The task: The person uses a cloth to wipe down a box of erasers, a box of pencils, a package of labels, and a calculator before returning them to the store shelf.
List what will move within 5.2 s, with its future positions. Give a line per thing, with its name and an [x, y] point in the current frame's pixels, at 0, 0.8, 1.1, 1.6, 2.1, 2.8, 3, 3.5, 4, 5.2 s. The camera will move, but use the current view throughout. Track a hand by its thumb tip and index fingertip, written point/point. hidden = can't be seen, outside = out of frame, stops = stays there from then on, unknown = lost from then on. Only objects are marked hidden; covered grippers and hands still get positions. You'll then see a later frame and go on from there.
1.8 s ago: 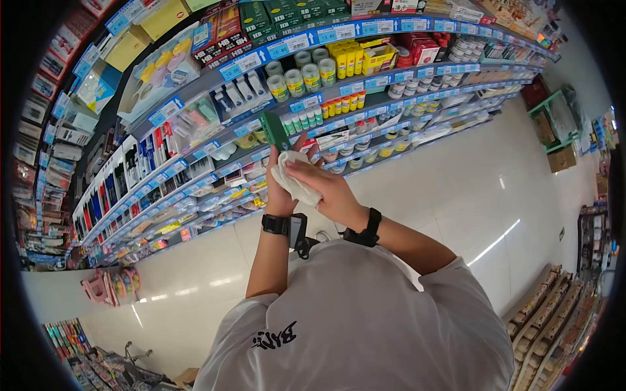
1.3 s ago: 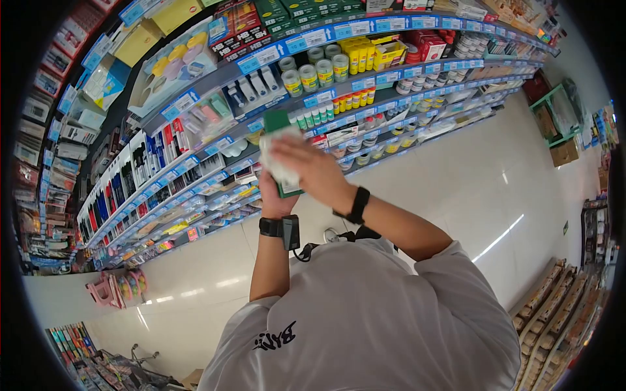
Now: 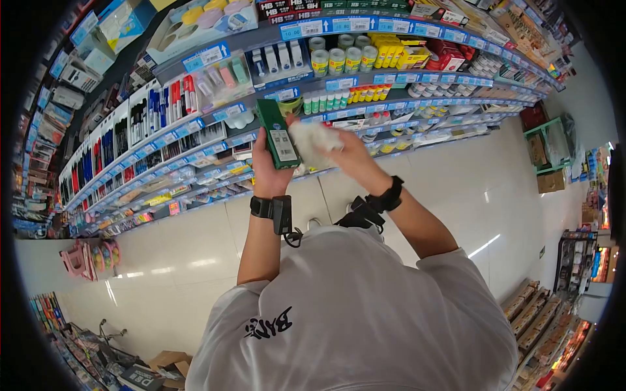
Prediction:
white cloth: [313, 142] [316, 146] [319, 158] [286, 160] [304, 164] [323, 90] [334, 94] [298, 142] [307, 135] [428, 73]
green pencil box: [278, 134] [278, 131] [283, 129] [270, 126] [274, 137] [308, 141] [305, 148] [285, 127] [299, 108] [391, 15]
left hand: [260, 129]/[283, 115] [296, 141]/[278, 114] [303, 147]/[284, 111] [255, 125]/[279, 109] [258, 128]/[281, 115] [294, 135]/[315, 127] [283, 142]/[314, 133] [267, 123]/[292, 109] [297, 119]/[288, 100] [402, 2]/outside
right hand: [316, 153]/[306, 138] [325, 152]/[325, 119] [320, 147]/[310, 141] [300, 169]/[274, 155] [312, 177]/[295, 171] [324, 101]/[320, 85] [334, 100]/[331, 92] [312, 154]/[296, 132] [318, 145]/[305, 123] [425, 68]/[423, 49]

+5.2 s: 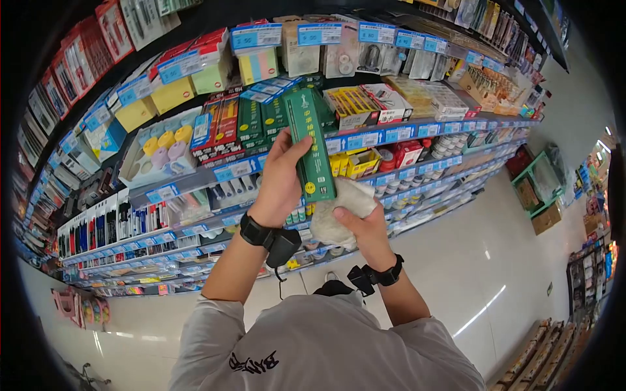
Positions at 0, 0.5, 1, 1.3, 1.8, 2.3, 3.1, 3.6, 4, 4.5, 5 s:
white cloth: [340, 212] [347, 152] [341, 156] [339, 156] [342, 160] [332, 156] [288, 167] [248, 153] [244, 173] [318, 265] [380, 270]
green pencil box: [309, 145] [314, 106] [314, 114] [322, 112] [326, 106] [317, 104] stops
red and orange pencil box: [227, 121] [227, 121] [227, 121] [227, 121] [227, 121] [227, 121] [227, 121] [227, 127] [223, 148] [306, 222] [352, 249]
left hand: [306, 137]/[306, 125] [326, 93]/[314, 76] [324, 104]/[317, 95] [328, 109]/[323, 95] [344, 133]/[334, 101] [325, 124]/[323, 99] [233, 151]/[230, 116] [224, 169]/[225, 144] [223, 199]/[220, 181] [288, 230]/[317, 219] [350, 262]/[362, 252]
right hand: [334, 210]/[339, 181] [347, 132]/[334, 129] [338, 136]/[328, 135] [338, 136]/[327, 137] [338, 141]/[328, 137] [331, 151]/[323, 139] [286, 168]/[278, 157] [244, 140]/[244, 135] [238, 162]/[235, 156] [317, 266]/[317, 251] [380, 282]/[377, 265]

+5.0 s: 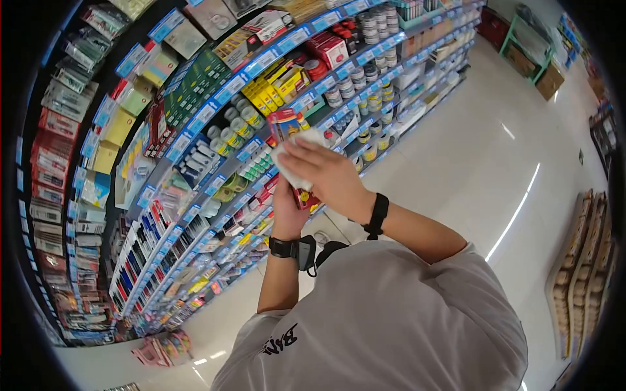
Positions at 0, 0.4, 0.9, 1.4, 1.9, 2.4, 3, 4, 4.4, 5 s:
white cloth: [296, 159] [286, 189] [287, 197] [282, 229] [270, 237] [282, 196] [282, 241] [266, 208] [275, 237] [278, 233]
red and orange pencil box: [292, 156] [268, 166] [277, 187] [268, 196] [250, 203] [261, 211] [251, 209] [270, 210] [245, 214] [259, 208]
left hand: [282, 167]/[297, 154] [259, 179]/[274, 156] [264, 194]/[276, 175] [237, 217]/[265, 191] [220, 221]/[245, 193] [257, 217]/[260, 203] [243, 219]/[255, 207] [252, 217]/[270, 200] [231, 221]/[243, 194] [245, 209]/[257, 195]
right hand: [310, 172]/[285, 155] [296, 187]/[274, 180] [295, 196]/[274, 191] [294, 232]/[273, 229] [281, 242]/[261, 240] [292, 196]/[272, 185] [294, 242]/[278, 241] [275, 208]/[263, 200] [290, 240]/[265, 241] [293, 243]/[277, 247]

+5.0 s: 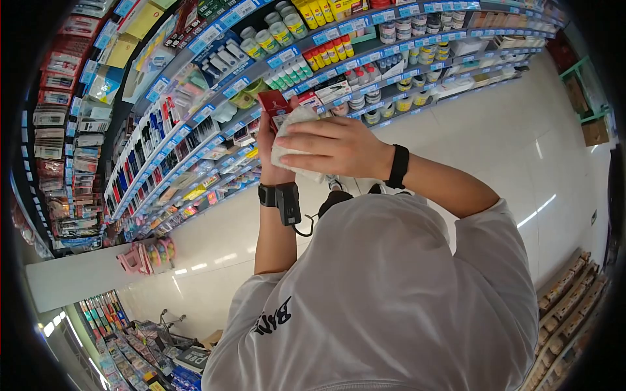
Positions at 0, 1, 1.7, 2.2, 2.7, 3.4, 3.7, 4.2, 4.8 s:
white cloth: [295, 143] [314, 138] [325, 94] [320, 90] [298, 144] [257, 122] [245, 106] [201, 71] [186, 62]
red and orange pencil box: [280, 115] [258, 123] [307, 148] [285, 128] [262, 112] [237, 118] [198, 92] [169, 45] [191, 30]
left hand: [263, 112]/[282, 99] [253, 115]/[264, 99] [304, 163]/[323, 146] [280, 129]/[286, 117] [256, 119]/[269, 104] [227, 125]/[241, 100] [177, 99]/[191, 74] [140, 50]/[158, 25] [165, 29]/[191, 19]
right hand: [310, 159]/[290, 158] [326, 145]/[307, 144] [335, 99]/[304, 91] [324, 101]/[309, 80] [314, 149]/[293, 140] [275, 131]/[248, 128] [262, 114]/[237, 116] [208, 73]/[189, 62] [191, 65]/[173, 52]

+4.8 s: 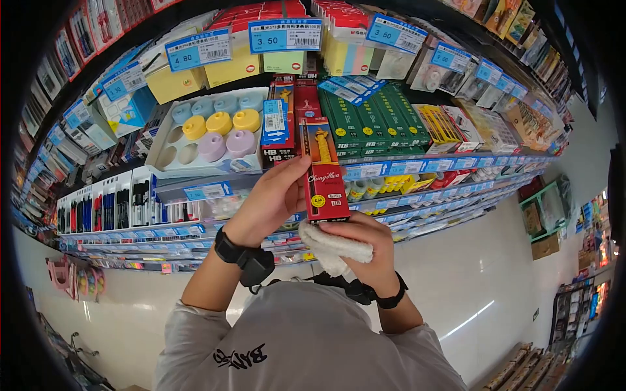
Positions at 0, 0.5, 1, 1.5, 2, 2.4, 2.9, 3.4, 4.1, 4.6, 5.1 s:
white cloth: [335, 249] [325, 202] [319, 190] [332, 194] [300, 225] [199, 273] [37, 239] hidden [115, 153] [118, 140] [118, 151]
red and orange pencil box: [322, 170] [312, 126] [311, 114] stops
left hand: [303, 150]/[329, 154] [311, 170]/[319, 145] [300, 153]/[310, 128] [306, 157]/[305, 138] [269, 225]/[266, 206] [179, 281]/[176, 268] unknown
right hand: [329, 247]/[321, 220] [323, 204]/[315, 178] [313, 188]/[313, 163] [319, 187]/[322, 169] [292, 224]/[299, 210] [209, 270]/[184, 266] [54, 271]/[40, 263] unknown

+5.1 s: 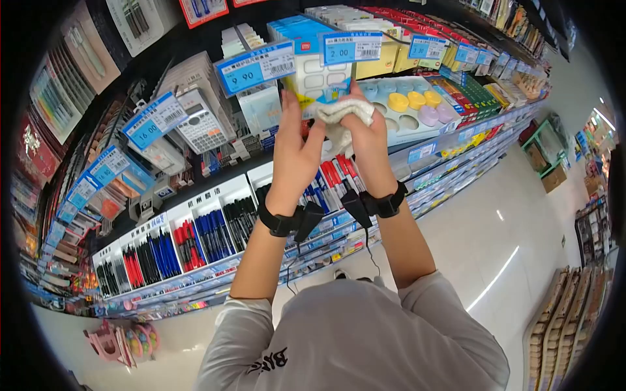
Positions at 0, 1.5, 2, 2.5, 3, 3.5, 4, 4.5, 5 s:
white cloth: [344, 117] [440, 237] [426, 262] [396, 288] [397, 287] [408, 262] [396, 289] [386, 309] [371, 318]
blue and white label package: [319, 76] [416, 220] [408, 250] [374, 275] [364, 281] [362, 270] [373, 280] [364, 295] [349, 303]
left hand: [319, 121]/[293, 96] [434, 223]/[432, 208] [405, 254]/[418, 229] [364, 284]/[379, 249] [353, 288]/[367, 254] [359, 275]/[351, 262] [358, 292]/[371, 265] [352, 302]/[363, 272] [333, 316]/[350, 287]
right hand: [343, 115]/[337, 103] [436, 243]/[443, 224] [423, 266]/[421, 257] [398, 293]/[386, 296] [399, 292]/[387, 294] [407, 261]/[394, 250] [395, 291]/[393, 281] [389, 311]/[378, 313] [374, 318]/[361, 322]

